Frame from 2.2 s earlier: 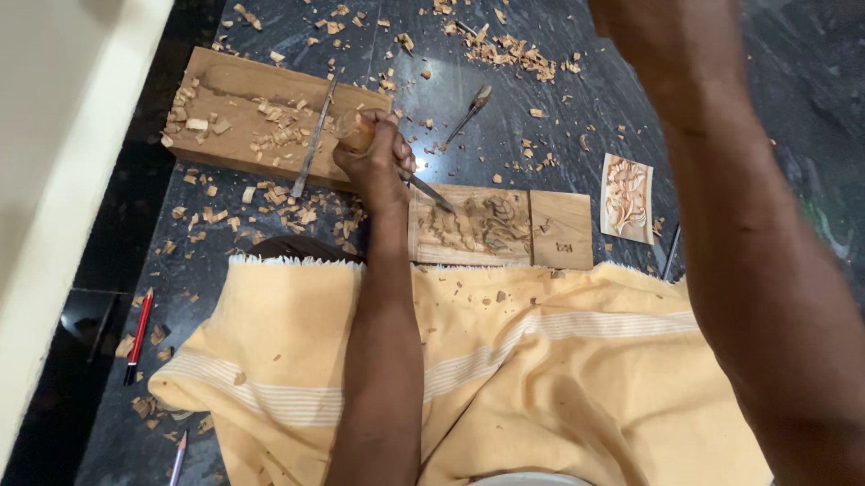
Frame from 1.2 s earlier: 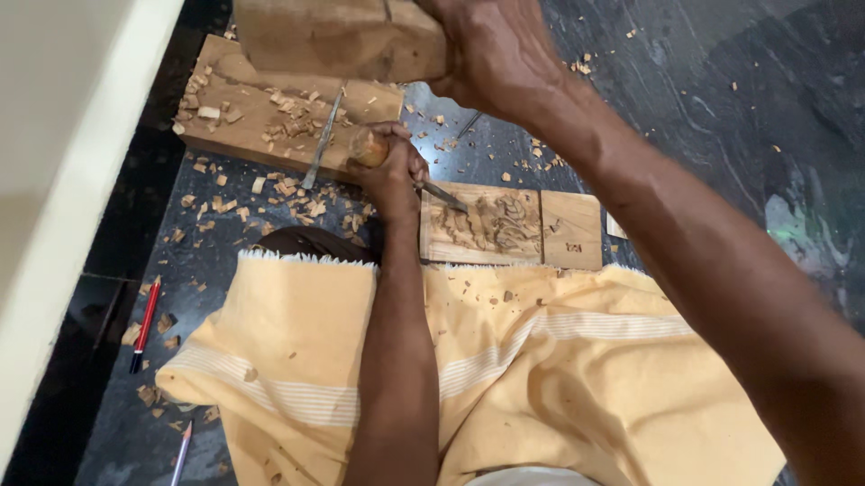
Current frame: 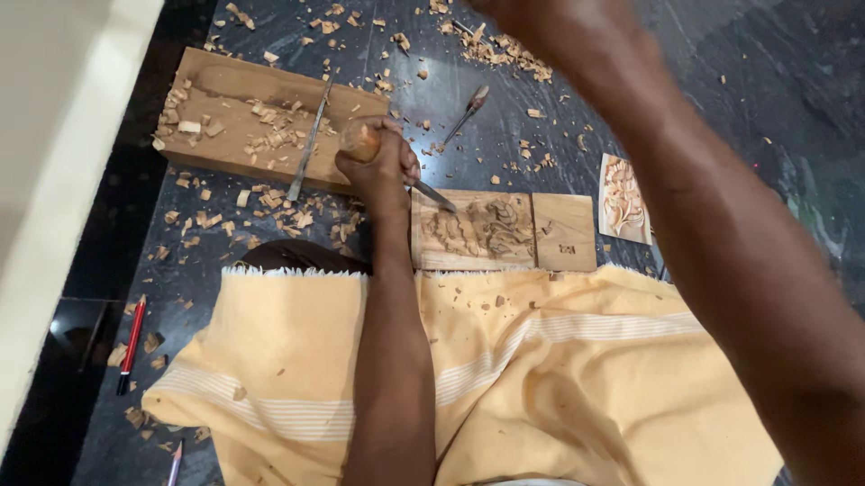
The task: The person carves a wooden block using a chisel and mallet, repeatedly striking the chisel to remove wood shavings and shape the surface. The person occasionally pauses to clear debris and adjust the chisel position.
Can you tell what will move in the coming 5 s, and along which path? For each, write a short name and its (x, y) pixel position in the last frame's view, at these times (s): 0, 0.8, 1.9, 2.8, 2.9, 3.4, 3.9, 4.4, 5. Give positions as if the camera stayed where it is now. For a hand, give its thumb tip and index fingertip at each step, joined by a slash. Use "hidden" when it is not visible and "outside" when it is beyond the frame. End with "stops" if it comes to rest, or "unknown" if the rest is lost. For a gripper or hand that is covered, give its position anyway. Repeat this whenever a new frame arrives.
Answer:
large chisel with orange wooden handle: (403, 173) (379, 168) (288, 140) (333, 84) (382, 77) (333, 101) (186, 176) (216, 241) (197, 249)
small chisel with dark wooden handle: (466, 115) (466, 115) (466, 115) (466, 115) (466, 115) (466, 115) (466, 115) (466, 115) (435, 90)
wooden block mallet: hidden (497, 50) (543, 162) (534, 208) (531, 208) (522, 209) (499, 203) (466, 267) (463, 263)
carved wooden block: (503, 229) (503, 229) (454, 186) (463, 182) stops
left hand: (396, 128)/(391, 125) (354, 125)/(355, 126) (231, 81)/(240, 80) (346, 19)/(330, 18) (413, 18)/(397, 8) (336, 18)/(328, 36) (284, 178)/(279, 134) (310, 202)/(299, 165) (477, 97)/(464, 97)
right hand: (483, 37)/(475, 3) (518, 133)/(548, 79) (514, 201)/(553, 200) (518, 251)/(530, 242) (515, 251)/(528, 244) (509, 256)/(533, 238) (505, 259)/(532, 233) (491, 304)/(495, 267) (476, 295)/(488, 254)

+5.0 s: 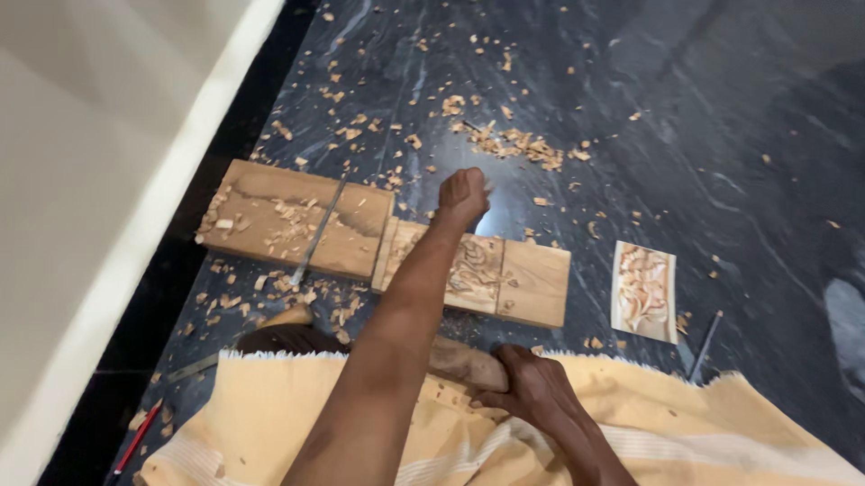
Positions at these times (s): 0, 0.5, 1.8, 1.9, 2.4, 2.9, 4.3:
small chisel with dark wooden handle: (423, 206) (380, 192) (405, 232) (405, 232) (406, 236) (405, 235) (400, 233)
wooden block mallet: (466, 364) (455, 365) (447, 365) (447, 366) (445, 367) (445, 367) (533, 243)
left hand: (490, 192)/(478, 193) (393, 181)/(389, 174) (414, 239)/(413, 236) (416, 239)/(415, 236) (415, 242)/(413, 238) (414, 241)/(414, 238) (399, 240)/(409, 231)
right hand: (477, 402)/(494, 355) (467, 408)/(490, 363) (461, 410)/(482, 364) (461, 412)/(482, 365) (461, 413)/(481, 366) (462, 412)/(482, 365) (526, 298)/(560, 270)

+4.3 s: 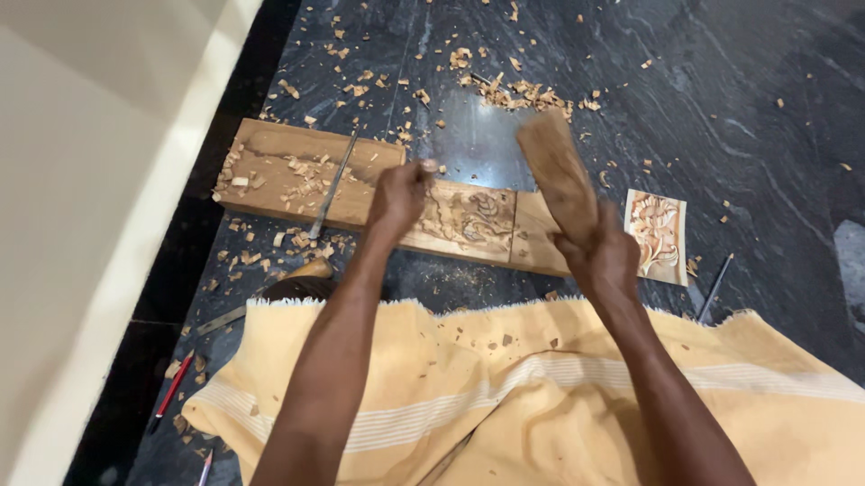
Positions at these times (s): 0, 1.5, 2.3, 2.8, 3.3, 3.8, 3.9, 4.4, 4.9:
small chisel with dark wooden handle: (427, 175) (452, 182) (456, 190) (420, 162) (436, 161) (436, 165) stops
wooden block mallet: (560, 182) (553, 219) (536, 176) (535, 219) stops
left hand: (425, 186)/(434, 177) (441, 193)/(456, 190) (447, 196)/(462, 191) (422, 172)/(425, 170) (437, 175)/(440, 171) stops
right hand: (552, 237)/(586, 208) (544, 269)/(578, 245) (523, 228)/(555, 203) (529, 268)/(566, 252) (525, 268)/(561, 254) stops

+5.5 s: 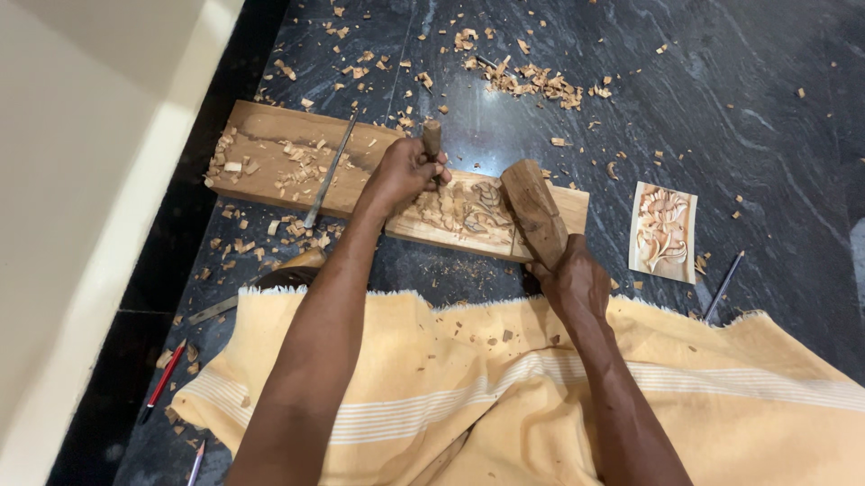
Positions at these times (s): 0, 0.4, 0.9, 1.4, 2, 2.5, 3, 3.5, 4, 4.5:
small chisel with dark wooden handle: (434, 157) (448, 161) (460, 162) (439, 156) (440, 141) (442, 151) (451, 171) (454, 176) (432, 155) (437, 156)
wooden block mallet: (537, 217) (541, 211) (551, 108) (521, 157) (550, 206) (548, 205) (555, 196) (503, 174) (561, 211) (559, 210)
left hand: (439, 165)/(444, 159) (446, 172)/(455, 167) (454, 174)/(454, 172) (437, 166)/(444, 163) (445, 160)/(446, 157) (445, 166)/(445, 163) (452, 182)/(456, 165) (448, 185)/(456, 172) (440, 168)/(440, 158) (442, 168)/(444, 158)
right hand: (529, 266)/(566, 254) (533, 257)/(570, 238) (538, 179)/(579, 154) (538, 213)/(566, 187) (538, 258)/(577, 244) (536, 258)/(574, 241) (537, 245)/(578, 228) (528, 222)/(553, 199) (546, 261)/(588, 248) (544, 260)/(585, 246)

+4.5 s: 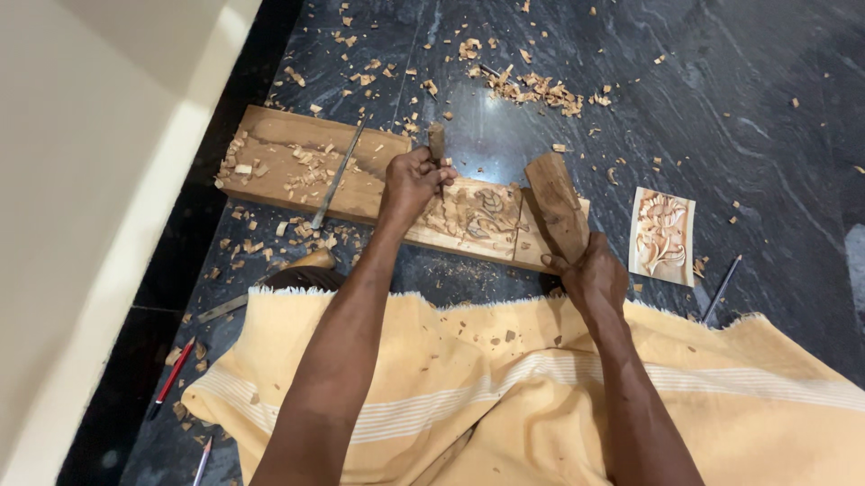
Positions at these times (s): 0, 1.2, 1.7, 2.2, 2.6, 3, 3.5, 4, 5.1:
small chisel with dark wooden handle: (439, 159) (449, 161) (432, 153) (435, 152) (443, 154) (444, 158) (452, 165) (410, 143) (429, 153)
wooden block mallet: (558, 212) (556, 113) (537, 148) (549, 207) (547, 206) (546, 207) (495, 128) (558, 202) (550, 202)
left hand: (445, 171)/(447, 161) (446, 179)/(453, 166) (428, 172)/(436, 165) (441, 169)/(444, 164) (446, 171)/(448, 165) (444, 173)/(448, 167) (450, 178)/(454, 169) (417, 156)/(423, 147) (437, 170)/(440, 161)
right hand: (544, 261)/(584, 247) (525, 187)/(572, 169) (536, 208)/(572, 181) (534, 258)/(573, 243) (535, 257)/(574, 241) (535, 256)/(575, 239) (530, 169)/(549, 157) (542, 253)/(582, 235) (540, 252)/(577, 239)

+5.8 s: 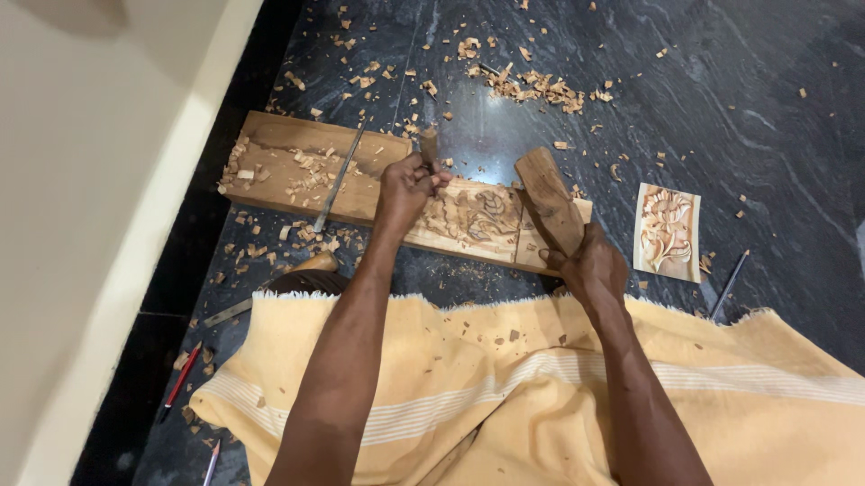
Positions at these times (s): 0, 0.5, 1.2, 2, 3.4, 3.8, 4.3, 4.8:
small chisel with dark wooden handle: (432, 161) (435, 163) (445, 166) (433, 159) (448, 163) (450, 167) (408, 143) (416, 155)
wooden block mallet: (551, 205) (552, 205) (490, 138) (558, 208) (556, 202) (496, 120) (580, 216) (588, 220)
left hand: (435, 176)/(442, 169) (439, 179)/(448, 169) (445, 183)/(450, 173) (444, 173)/(444, 163) (445, 175)/(452, 164) (447, 182)/(454, 174) (426, 153)/(427, 143) (429, 170)/(431, 159)
right hand: (542, 257)/(582, 238) (541, 256)/(581, 238) (524, 190)/(548, 168) (546, 261)/(587, 245) (543, 258)/(581, 242) (524, 175)/(549, 151) (565, 268)/(606, 250) (569, 268)/(600, 258)

